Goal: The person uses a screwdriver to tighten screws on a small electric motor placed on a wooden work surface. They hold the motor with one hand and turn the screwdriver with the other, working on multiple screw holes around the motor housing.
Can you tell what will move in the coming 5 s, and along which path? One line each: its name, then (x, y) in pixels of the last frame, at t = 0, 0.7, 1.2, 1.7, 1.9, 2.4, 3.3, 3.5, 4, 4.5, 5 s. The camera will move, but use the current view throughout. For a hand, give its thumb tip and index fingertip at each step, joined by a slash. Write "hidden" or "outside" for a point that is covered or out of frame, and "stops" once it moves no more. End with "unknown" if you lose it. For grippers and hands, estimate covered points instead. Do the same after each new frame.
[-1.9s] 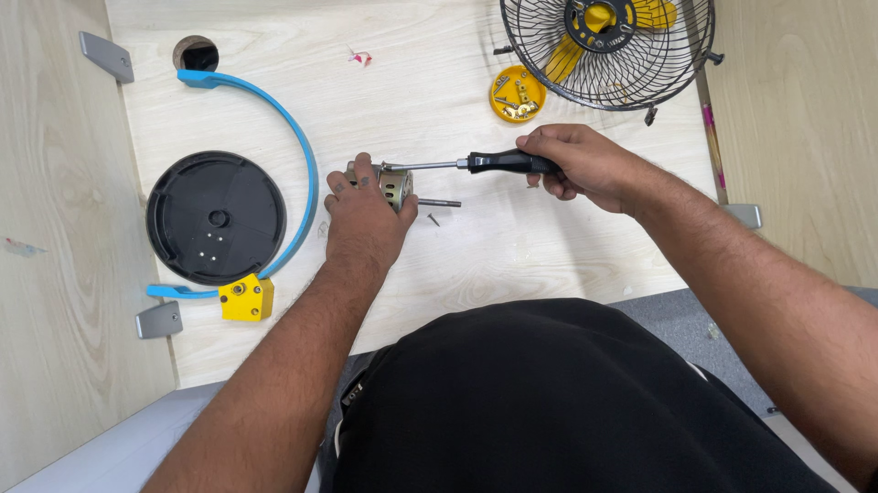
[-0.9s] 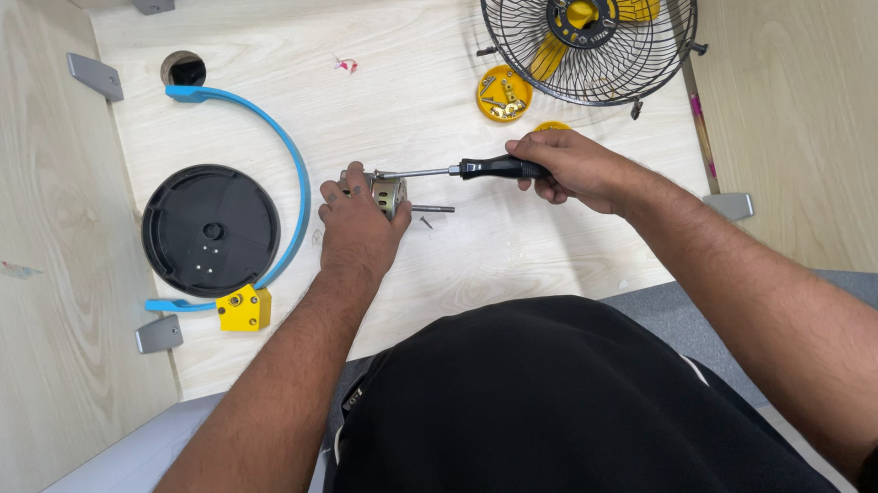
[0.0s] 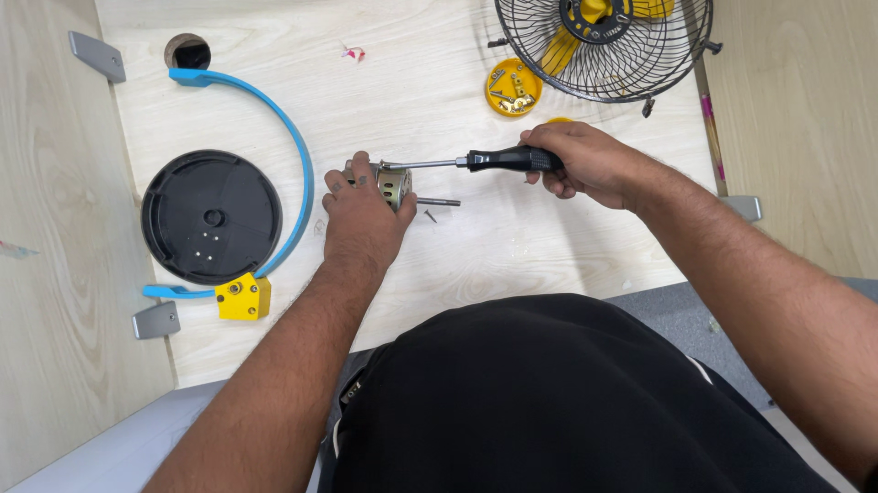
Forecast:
right hand: (531, 131)/(527, 155) (521, 136)/(519, 147) (521, 137)/(518, 122) (520, 131)/(512, 117) (534, 106)/(516, 141) (517, 128)/(511, 140) (514, 161)/(505, 155) (512, 167)/(505, 158) (514, 165)/(507, 173) (513, 160)/(506, 150) (521, 126)/(503, 155)

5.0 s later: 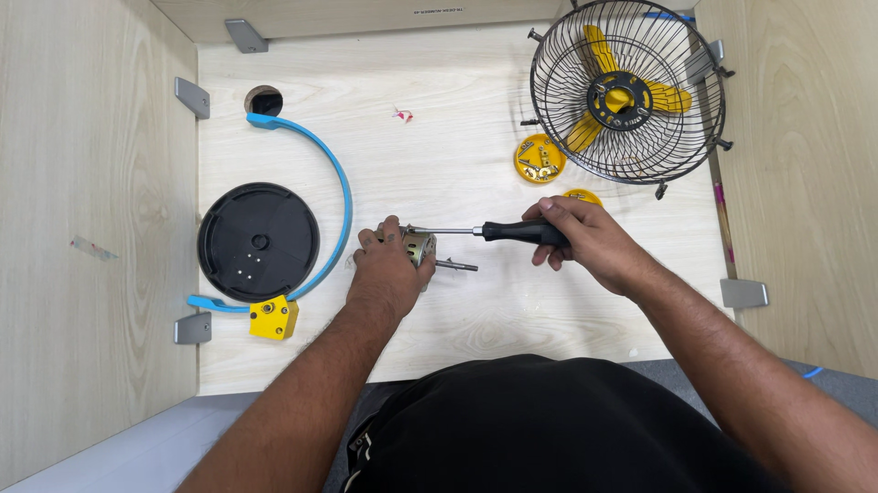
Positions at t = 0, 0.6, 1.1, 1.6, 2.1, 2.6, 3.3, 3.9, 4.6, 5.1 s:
black-handled screwdriver: (492, 231) (493, 229) (491, 228) (491, 228) (491, 228) (491, 228) (488, 223) (489, 218) stops
right hand: (546, 202)/(527, 223) (529, 234)/(525, 225) (538, 208)/(526, 218) (532, 214)/(528, 221) (531, 212)/(531, 221) (532, 214)/(531, 221) (532, 209)/(523, 207) (527, 218)/(526, 201) (531, 205)/(527, 194) (542, 185)/(530, 212)

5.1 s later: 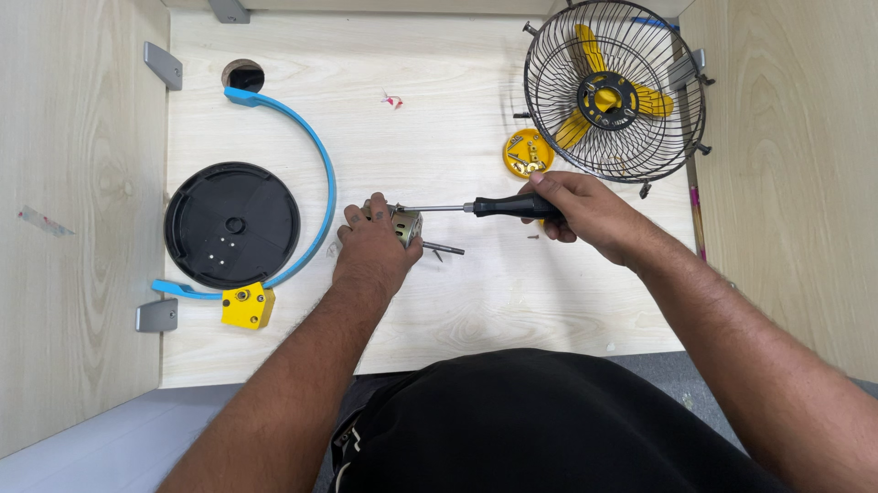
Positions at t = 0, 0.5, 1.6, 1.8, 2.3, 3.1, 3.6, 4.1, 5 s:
right hand: (537, 177)/(523, 205) (520, 208)/(524, 189) (523, 189)/(524, 179) (525, 178)/(520, 175) (541, 162)/(525, 179) (533, 184)/(530, 180) (533, 166)/(529, 188) (534, 183)/(529, 200) (525, 188)/(523, 201)

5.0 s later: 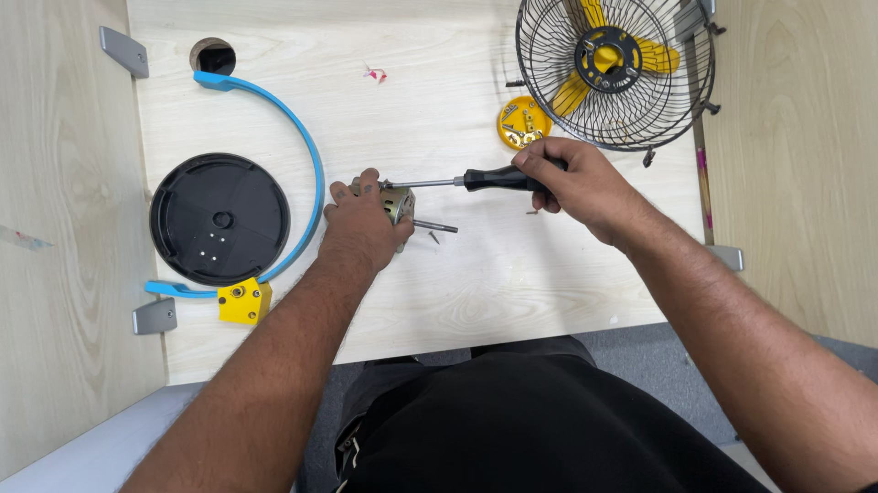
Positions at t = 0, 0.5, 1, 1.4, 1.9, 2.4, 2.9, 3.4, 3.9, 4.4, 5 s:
right hand: (519, 158)/(518, 172) (515, 161)/(514, 178) (531, 158)/(523, 175) (529, 163)/(523, 180) (525, 161)/(516, 175) (515, 160)/(514, 172) (514, 161)/(513, 174) (515, 162)/(515, 180) (524, 150)/(508, 171) (507, 165)/(512, 159) (510, 173)/(525, 137)

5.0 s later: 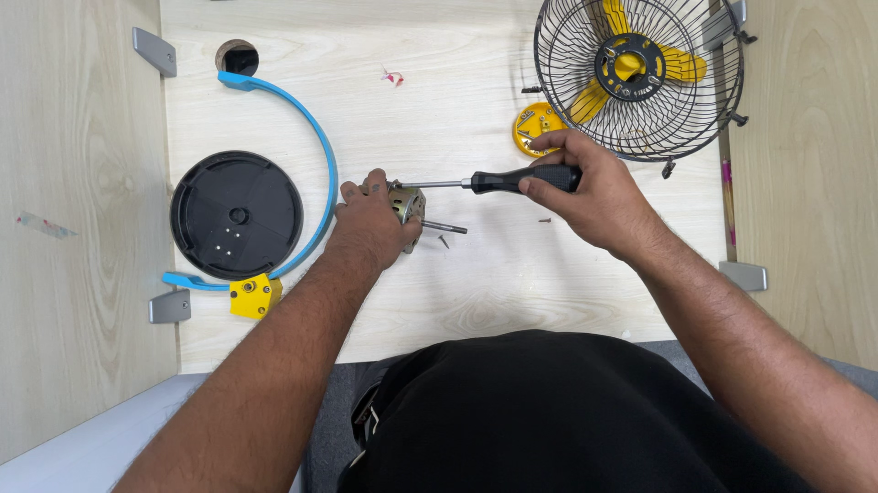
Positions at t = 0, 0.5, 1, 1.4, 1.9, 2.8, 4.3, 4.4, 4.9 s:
left hand: (416, 229)/(374, 180) (416, 227)/(376, 179) (417, 226)/(374, 180) (417, 227)/(375, 179) (416, 226)/(374, 180) (417, 225)/(375, 179) (420, 222)/(396, 178) stops
right hand: (527, 186)/(543, 149) (534, 181)/(532, 165) (543, 158)/(542, 189) (531, 176)/(535, 147) (550, 136)/(540, 138) (541, 158)/(542, 193) (546, 139)/(542, 165) (545, 141)/(543, 165) (539, 148)/(539, 156)

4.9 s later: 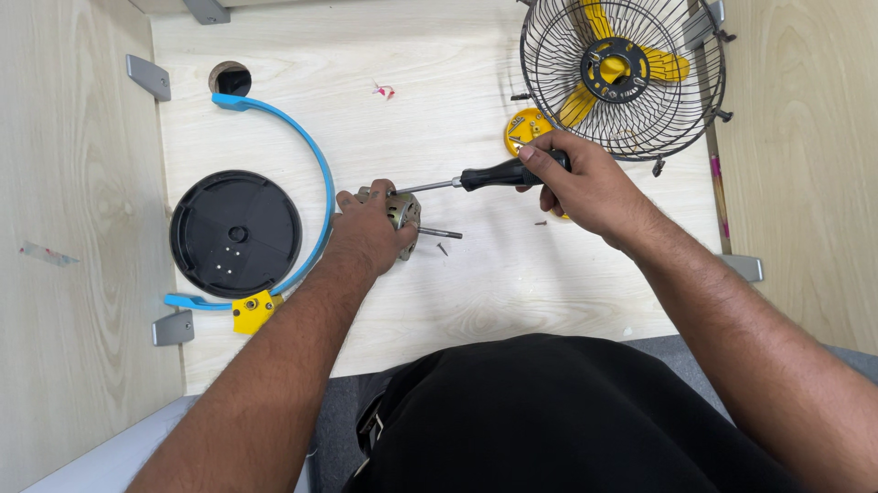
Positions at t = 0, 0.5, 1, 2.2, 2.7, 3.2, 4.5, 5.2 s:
right hand: (526, 153)/(527, 161) (522, 155)/(525, 156) (519, 154)/(511, 151) (524, 180)/(530, 162) (526, 153)/(519, 146) (535, 143)/(531, 168) (534, 164)/(529, 137) (545, 129)/(533, 118)

